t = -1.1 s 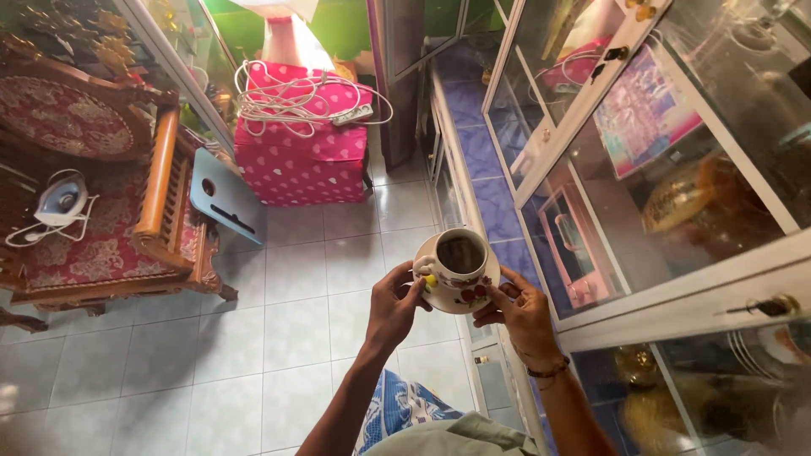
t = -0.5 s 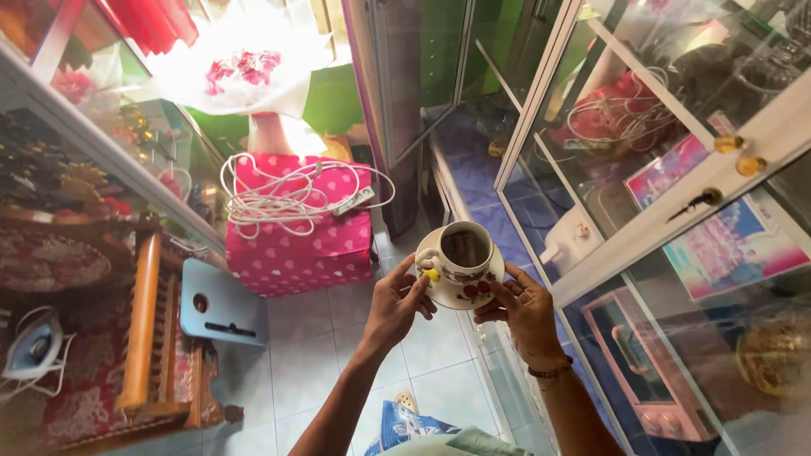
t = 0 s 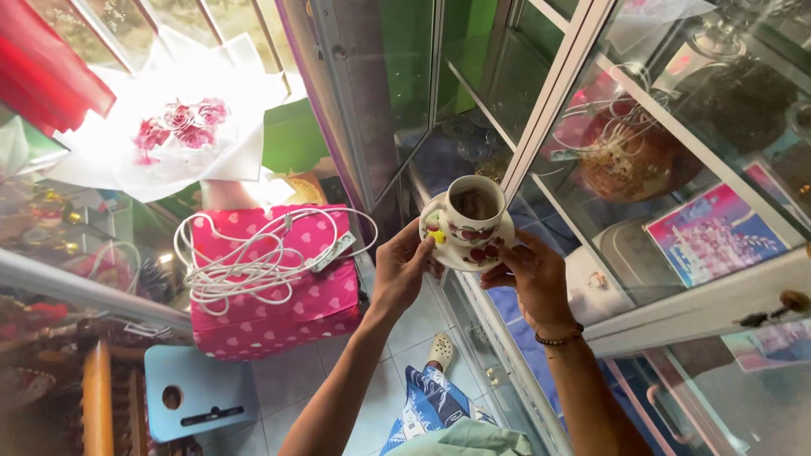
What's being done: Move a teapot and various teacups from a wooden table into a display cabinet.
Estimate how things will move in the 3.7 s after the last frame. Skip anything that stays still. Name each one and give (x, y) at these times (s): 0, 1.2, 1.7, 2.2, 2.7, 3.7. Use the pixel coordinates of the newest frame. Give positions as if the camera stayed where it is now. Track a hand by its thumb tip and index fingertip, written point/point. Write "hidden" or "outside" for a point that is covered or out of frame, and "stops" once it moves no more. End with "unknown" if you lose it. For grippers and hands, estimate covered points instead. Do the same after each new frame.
fruit-patterned teacup with saucer: (470, 225) outside outside outside outside outside
left hand: (433, 237)/(437, 215) outside outside outside outside outside
right hand: (502, 247)/(500, 229) outside outside outside outside outside

